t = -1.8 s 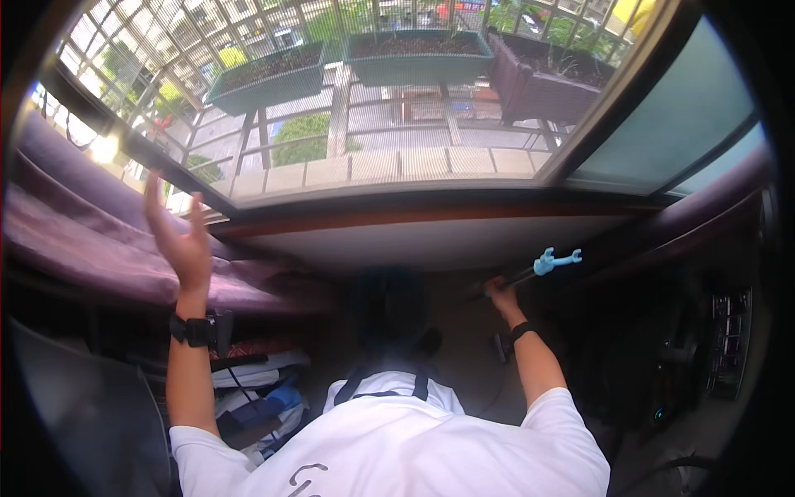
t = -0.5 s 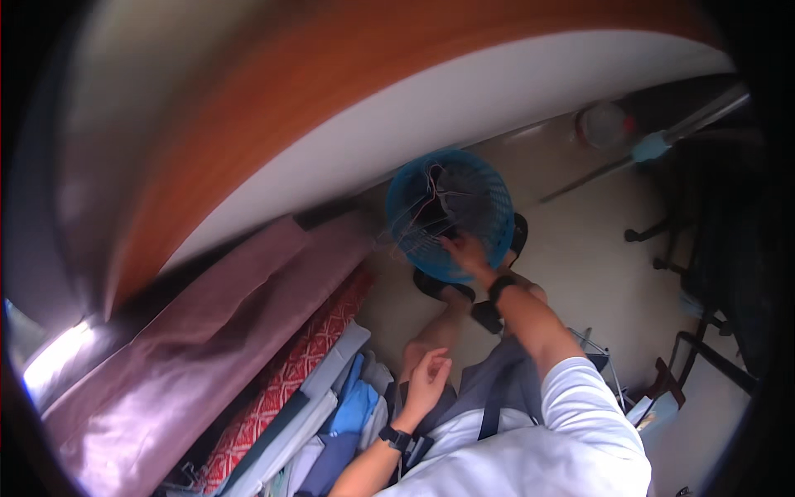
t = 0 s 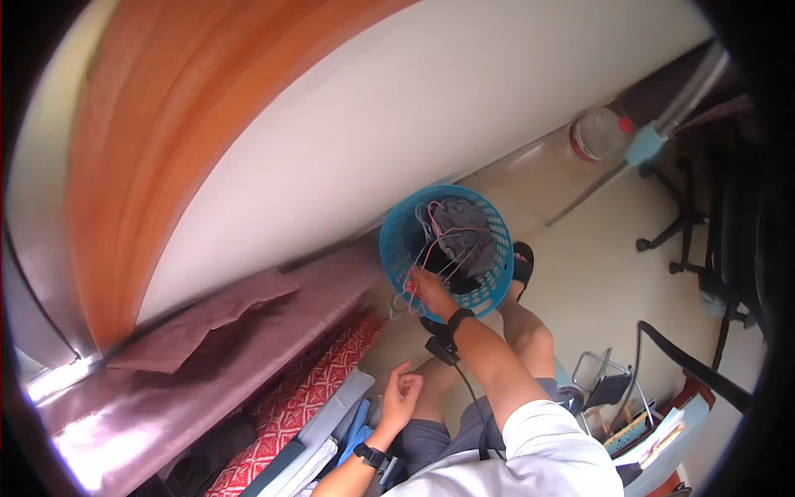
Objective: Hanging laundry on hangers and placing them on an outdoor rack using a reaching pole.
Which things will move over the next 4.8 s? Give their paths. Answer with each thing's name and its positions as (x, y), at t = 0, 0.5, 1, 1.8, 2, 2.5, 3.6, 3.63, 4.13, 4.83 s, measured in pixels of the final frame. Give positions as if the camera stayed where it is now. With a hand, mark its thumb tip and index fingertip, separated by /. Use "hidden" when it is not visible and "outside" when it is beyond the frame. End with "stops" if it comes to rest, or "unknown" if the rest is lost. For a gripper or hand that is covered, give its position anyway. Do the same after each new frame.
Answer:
blue plastic laundry basket: (446, 252) (446, 253) (491, 310) stops
blue jeans: hidden hidden hidden (449, 293) (449, 293) (487, 307) (452, 362) (452, 362) (430, 379) (404, 439)
light blue hanger: (429, 261) (477, 327) (477, 327) (477, 327) (477, 327) (481, 358) (456, 358) (458, 356) (523, 344) (490, 333)
pink hanger: (437, 248) (524, 312) (524, 312) (524, 312) (524, 312) (524, 312) (524, 312) (524, 312) (515, 324) (478, 338)
gray-green wire hanger: (457, 263) (499, 307) (499, 307) (499, 307) (499, 307) (499, 307) (499, 307) (499, 307) (507, 368) (481, 368)
left hand: (421, 380)/(409, 361) (432, 397)/(419, 377) (467, 406)/(456, 386) (438, 413)/(434, 403) (441, 411)/(437, 401) (450, 376)/(429, 357) (424, 366)/(423, 370) (425, 365)/(424, 370) (405, 385)/(401, 388) outside
right hand: (411, 266)/(410, 269) (444, 325)/(462, 309) (507, 350)/(522, 338) (451, 306)/(451, 299) (452, 307)/(452, 304) (490, 331)/(491, 319) (489, 358)/(486, 369) (495, 356)/(491, 367) (546, 324)/(534, 338) (512, 308)/(504, 310)

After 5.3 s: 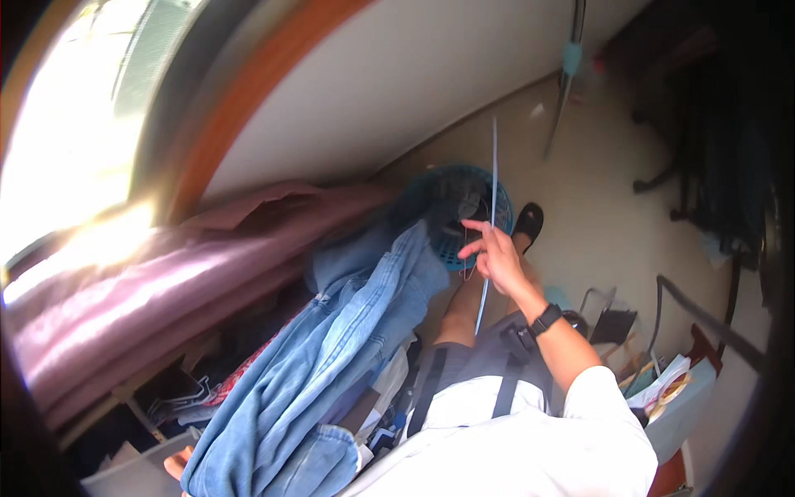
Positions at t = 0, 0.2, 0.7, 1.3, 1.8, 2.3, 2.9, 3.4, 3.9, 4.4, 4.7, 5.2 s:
blue jeans: (325, 354) (249, 449) outside (273, 486) (204, 465) outside outside outside (327, 426) outside outside outside
light blue hanger: (489, 230) (453, 229) (362, 245) (361, 287) hidden hidden hidden hidden hidden hidden hidden hidden
left hand: (218, 487)/(210, 476) outside outside outside (342, 431)/(344, 406) (123, 463)/(54, 232) (70, 421)/(65, 413) outside (235, 276)/(254, 259) (95, 449)/(105, 465) unknown
right hand: (483, 225)/(464, 224) (437, 247)/(430, 250) (381, 411)/(367, 368) (443, 388)/(450, 358) unknown

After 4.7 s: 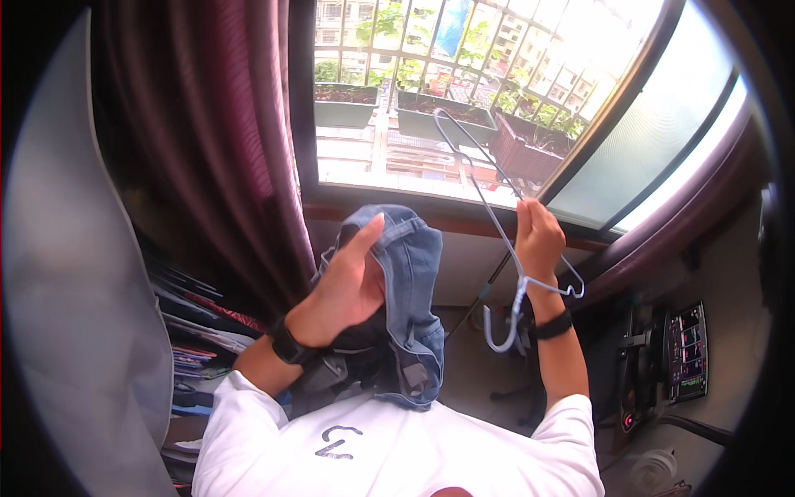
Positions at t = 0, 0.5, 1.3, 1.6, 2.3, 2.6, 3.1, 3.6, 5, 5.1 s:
blue jeans: (400, 304) (413, 314) (398, 292) (389, 280) (437, 292) (459, 295) (434, 270) (455, 303) (438, 326) (438, 328)
light blue hanger: (509, 224) (473, 201) (464, 277) (444, 293) (432, 267) (451, 278) (488, 280) (488, 282) (508, 275) (506, 275)
left hand: (376, 214)/(417, 225) (481, 319)/(463, 286) (391, 207)/(400, 214) (395, 216)/(403, 217) (393, 218)/(456, 222) (416, 229)/(470, 236) (410, 239)/(392, 197) (452, 312)/(453, 295) (473, 292)/(475, 248) (473, 282)/(471, 249)
right hand: (519, 202)/(521, 209) (476, 177)/(479, 178) (697, 378)/(633, 428) (461, 272)/(467, 245) (449, 236)/(467, 224) (472, 238)/(470, 232) (498, 247)/(512, 248) (501, 244)/(515, 244) (491, 257)/(508, 256) (486, 258)/(503, 253)

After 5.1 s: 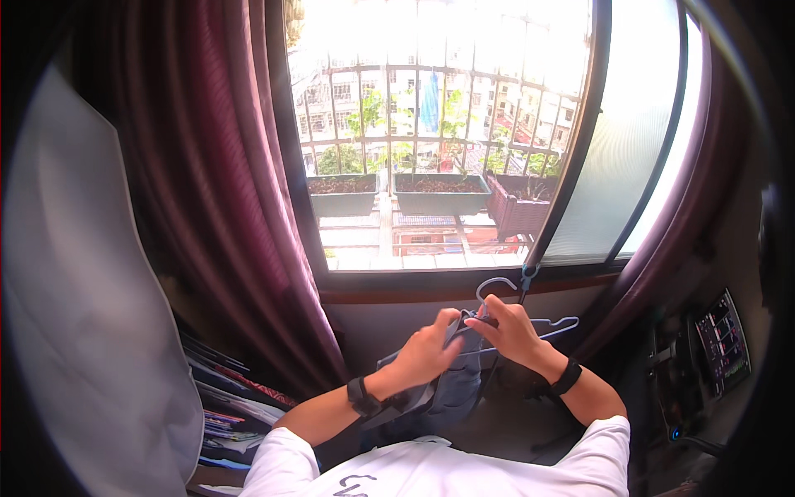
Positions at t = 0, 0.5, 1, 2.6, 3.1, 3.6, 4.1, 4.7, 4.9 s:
blue jeans: (435, 385) (413, 356) (428, 347) (438, 348) (432, 341) (431, 372) (413, 399) (407, 394) (412, 384)
light blue hanger: (492, 329) (461, 297) (421, 300) (419, 315) (446, 305) (472, 332) (425, 372) (420, 365) (426, 357)
sliding window screen: (439, 130) (439, 130) (439, 130) (439, 130) (439, 130) (439, 130) (439, 130) (434, 133) (506, 139)
left hand: (463, 341)/(457, 312) (443, 292)/(446, 281) (374, 302)/(378, 287) (354, 301)/(374, 288) (373, 301)/(400, 281) outside (346, 237)/(351, 204) (318, 208)/(306, 213) (389, 220)/(382, 208)
right hand: (470, 318)/(486, 310) (421, 344)/(440, 322) (520, 296)/(522, 292) (569, 314)/(568, 305) (508, 326)/(518, 284) (515, 337)/(513, 325) (472, 377)/(471, 368) (463, 380)/(464, 369) (468, 367)/(469, 356)

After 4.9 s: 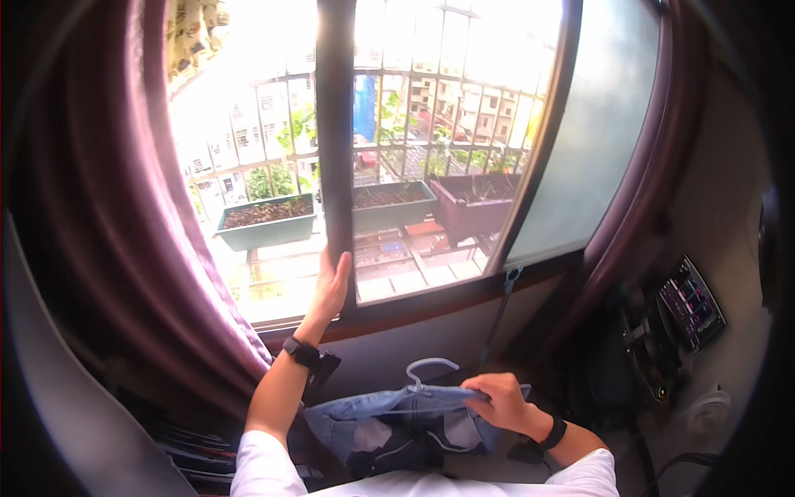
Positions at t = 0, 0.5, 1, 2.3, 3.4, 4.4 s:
metal reaching pole with blue fork: (487, 350) (487, 350) (487, 350) (540, 309) (611, 384) (516, 360)
blue jeans: (410, 429) (458, 373) (449, 387) (398, 367) (460, 313) (435, 270)
light blue hanger: (416, 398) (448, 352) (398, 392) (398, 399) (476, 203) (422, 137)
sliding window screen: (460, 143) (503, 174) (503, 174) hidden hidden hidden
left hand: (338, 251)/(327, 236) (420, 387)/(419, 371) (400, 416)/(400, 404) (337, 384)/(326, 362) (439, 201)/(426, 194) (462, 151)/(446, 119)
right hand: (462, 397)/(462, 387) (480, 345)/(482, 333) (513, 357)/(519, 353) (464, 387)/(467, 391) (465, 402)/(469, 403) (445, 366)/(452, 367)

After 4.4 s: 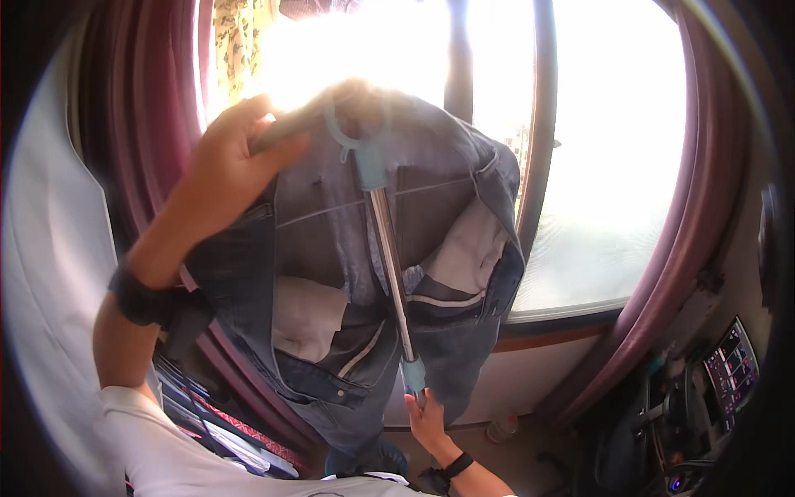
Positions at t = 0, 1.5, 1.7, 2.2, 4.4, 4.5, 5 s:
metal reaching pole with blue fork: (414, 374) (394, 237) (400, 210) hidden (384, 239) (422, 278) (428, 377)
blue jeans: (366, 267) (391, 106) (402, 98) (414, 59) (473, 92) hidden hidden
left hand: (295, 144)/(292, 128) (422, 117)/(436, 115) (408, 172)/(431, 171) (431, 175)/(441, 126) (396, 277)/(413, 278) (435, 355)/(440, 349) (367, 443)/(364, 441)
right hand: (408, 393)/(418, 399) (411, 300)/(412, 314) (421, 273)/(422, 287) (469, 187)/(456, 179) (406, 419)/(415, 411) (432, 381)/(446, 350) (470, 379)/(472, 384)

